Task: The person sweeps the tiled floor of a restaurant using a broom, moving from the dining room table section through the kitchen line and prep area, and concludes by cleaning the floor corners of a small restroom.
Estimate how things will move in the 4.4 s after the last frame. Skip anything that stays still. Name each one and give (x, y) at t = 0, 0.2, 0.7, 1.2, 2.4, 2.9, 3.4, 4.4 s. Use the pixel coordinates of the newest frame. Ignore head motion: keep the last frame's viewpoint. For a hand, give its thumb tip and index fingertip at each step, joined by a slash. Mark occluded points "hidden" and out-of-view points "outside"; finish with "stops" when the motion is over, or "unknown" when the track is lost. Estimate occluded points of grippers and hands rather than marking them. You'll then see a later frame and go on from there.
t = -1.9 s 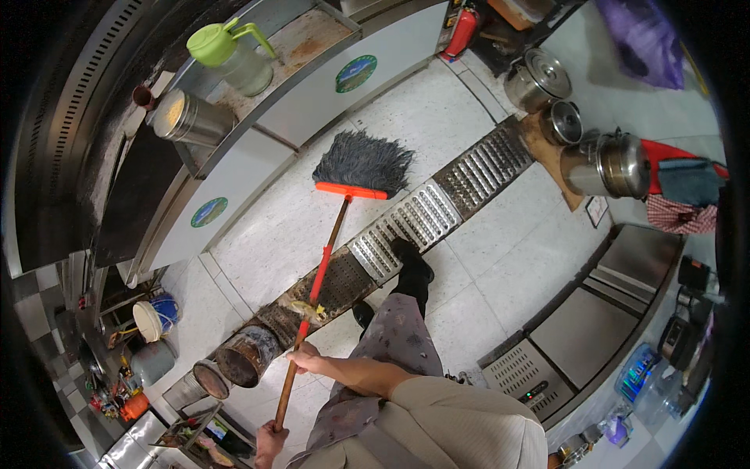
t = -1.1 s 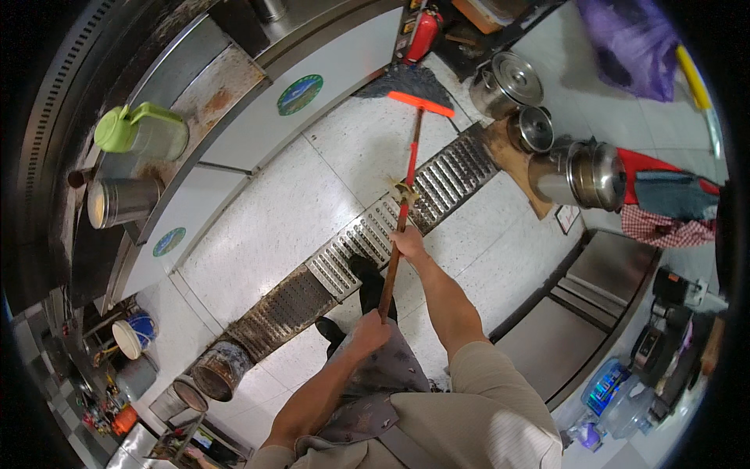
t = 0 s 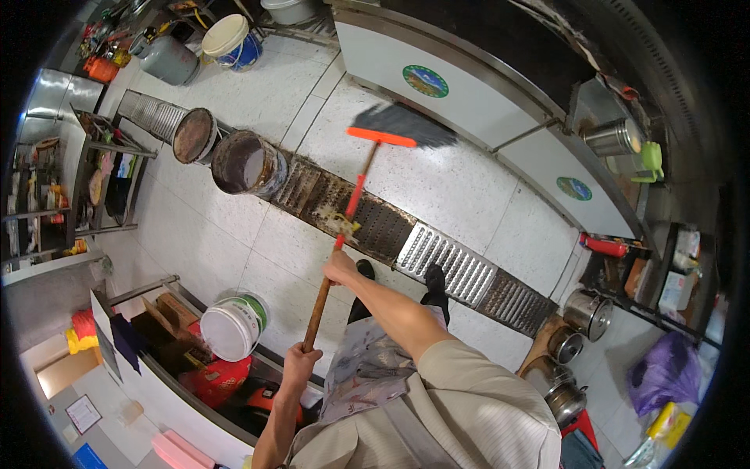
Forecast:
gray string mop with orange head and wooden handle: (359, 188) (349, 177) (456, 212) (486, 232) (290, 101) (239, 84) (174, 76) (128, 100)
left hand: (321, 353)/(316, 354) (374, 333)/(371, 342) (486, 307)/(476, 314) (429, 305)/(424, 305) (323, 203)/(327, 209) (293, 143)/(296, 148) (223, 79)/(233, 72) (142, 105)/(142, 107)
right hand: (329, 265)/(334, 265) (340, 262)/(353, 251) (533, 308)/(538, 310) (567, 324)/(575, 324) (401, 154)/(405, 143) (331, 96)/(336, 92) (223, 84)/(231, 82) (149, 123)/(150, 120)

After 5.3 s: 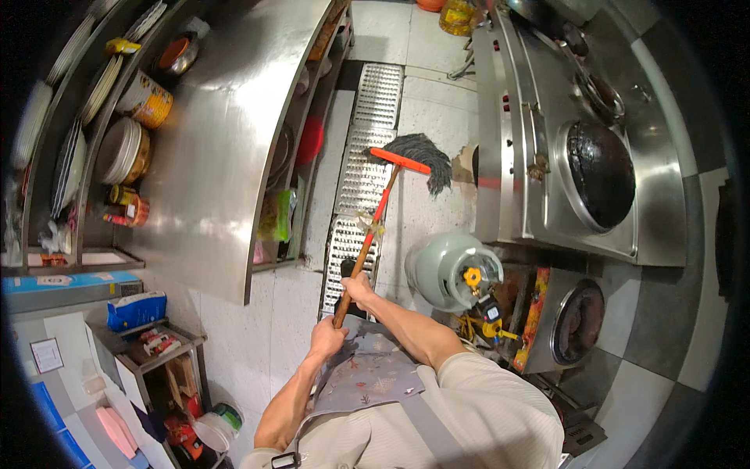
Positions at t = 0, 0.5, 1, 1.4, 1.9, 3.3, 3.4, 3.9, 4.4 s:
gray string mop with orange head and wooden handle: (386, 197) (416, 113) (451, 66) (426, 82) (434, 29) (447, 89) (432, 93) (408, 52) (431, 40)
left hand: (346, 330)/(338, 324) (364, 202)/(362, 203) (403, 120)/(399, 123) (372, 143)/(366, 145) (418, 71)/(414, 74) (367, 138)/(363, 135) (344, 142)/(340, 139) (368, 103)/(364, 105) (419, 93)/(412, 102)
right hand: (342, 279)/(346, 281) (374, 170)/(375, 172) (418, 104)/(420, 107) (380, 136)/(392, 137) (406, 68)/(418, 68) (410, 128)/(411, 130) (392, 133)/(393, 134) (381, 92)/(384, 94) (449, 96)/(452, 98)

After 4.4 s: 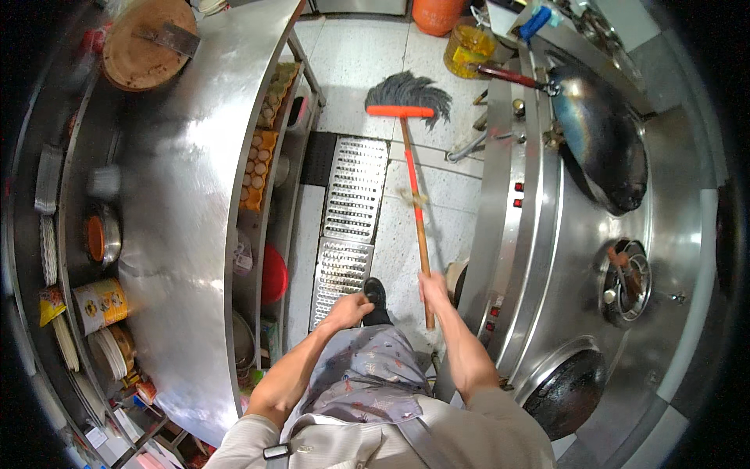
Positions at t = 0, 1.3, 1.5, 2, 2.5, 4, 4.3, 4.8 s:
gray string mop with orange head and wooden handle: (409, 158) (351, 15) (332, 5) (330, 18) (335, 18) outside outside (196, 21)
left hand: (372, 306)/(365, 308) (335, 107)/(336, 111) (324, 79)/(326, 85) (369, 16)/(367, 22) outside/(358, 2) outside outside (242, 10)/(244, 14)
right hand: (419, 274)/(422, 283) (407, 57)/(407, 58) (391, 35)/(390, 38) (421, 40)/(422, 40) (442, 12)/(446, 14) outside outside outside

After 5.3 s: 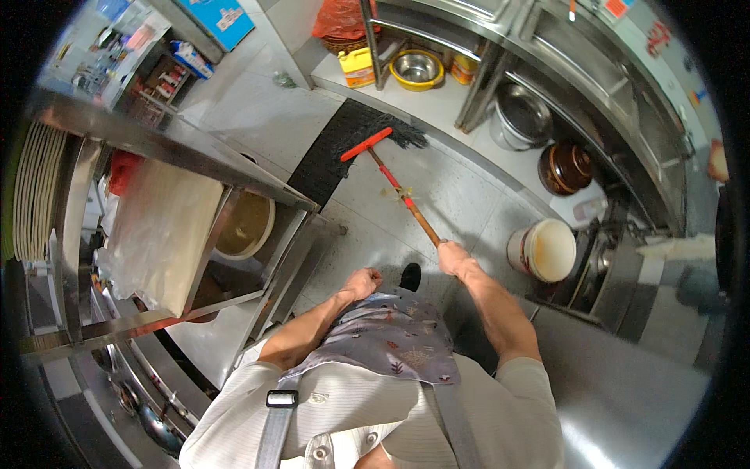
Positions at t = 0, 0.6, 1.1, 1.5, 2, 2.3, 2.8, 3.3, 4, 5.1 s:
gray string mop with orange head and wooden handle: (386, 171) (386, 153) (390, 144) (326, 94) (362, 105) (362, 99) (294, 95) (241, 102) (212, 70) outside
left hand: (379, 281)/(377, 279) (429, 224)/(427, 221) (462, 185)/(460, 186) (384, 131)/(382, 132) (442, 127)/(439, 124) (440, 116)/(441, 114) (368, 107)/(365, 104) (284, 121)/(287, 132) (199, 93)/(197, 95) (229, 11)/(228, 15)
right hand: (445, 256)/(445, 250) (472, 243)/(470, 232) (508, 206)/(504, 193) (421, 132)/(421, 129) (475, 120)/(474, 121) (473, 108)/(470, 105) (380, 93)/(378, 95) (276, 143)/(283, 144) (211, 102)/(212, 104) (235, 19)/(233, 21)

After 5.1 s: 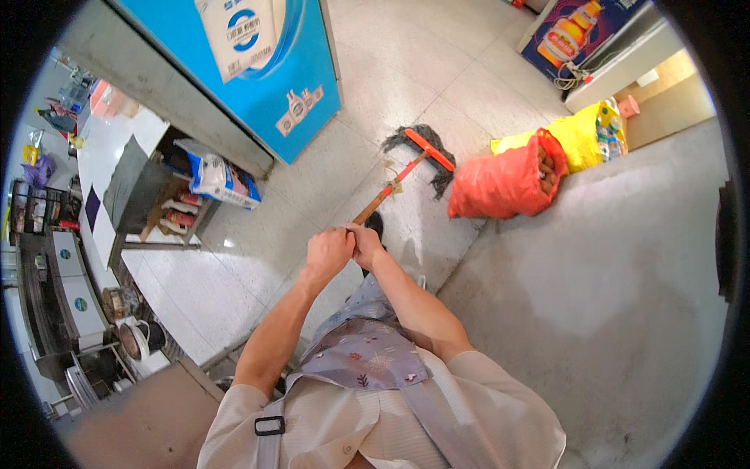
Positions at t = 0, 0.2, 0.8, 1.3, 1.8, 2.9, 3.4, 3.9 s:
gray string mop with orange head and wooden handle: (409, 168) (435, 129) (485, 54) (532, 43) (570, 65) (603, 101) (616, 92) (619, 79)
left hand: (349, 234)/(342, 239) (370, 176)/(365, 176) (437, 56)/(430, 59) (498, 24)/(493, 25) (541, 42)/(538, 39) (560, 61)/(556, 59) (589, 77)/(585, 76) (606, 77)/(603, 77)
right hand: (348, 222)/(343, 227) (362, 176)/(354, 176) (422, 63)/(418, 65) (487, 28)/(482, 30) (528, 44)/(525, 40) (590, 123)/(588, 130) (611, 117)/(609, 123) (617, 105)/(616, 108)

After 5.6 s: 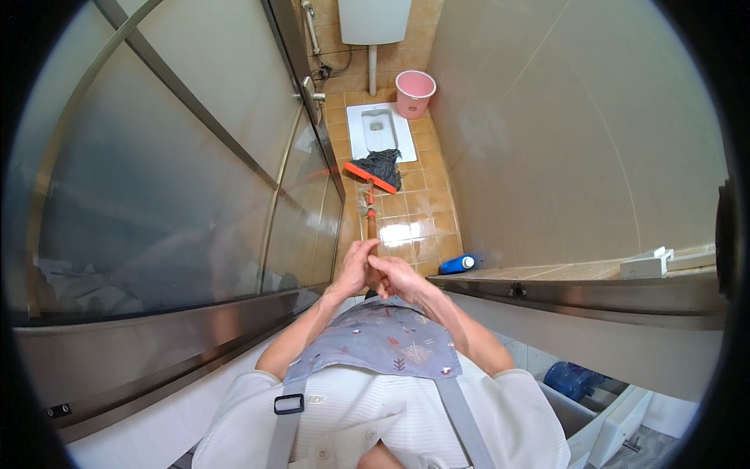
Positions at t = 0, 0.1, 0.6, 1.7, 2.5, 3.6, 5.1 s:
gray string mop with orange head and wooden handle: (370, 202) (367, 193) (378, 138) (383, 97) (372, 76) (381, 26) (340, 42)
left hand: (376, 259)/(378, 243) (367, 241)/(368, 231) (395, 148)/(389, 147) (369, 76)/(360, 82) (363, 84)/(347, 96) outside/(375, 10) (297, 47)/(278, 42)
right hand: (373, 257)/(373, 273) (376, 232)/(372, 252) (369, 152)/(364, 164) (356, 133)/(356, 135) (342, 123)/(344, 125) (358, 58)/(360, 67) (330, 38)/(321, 40)

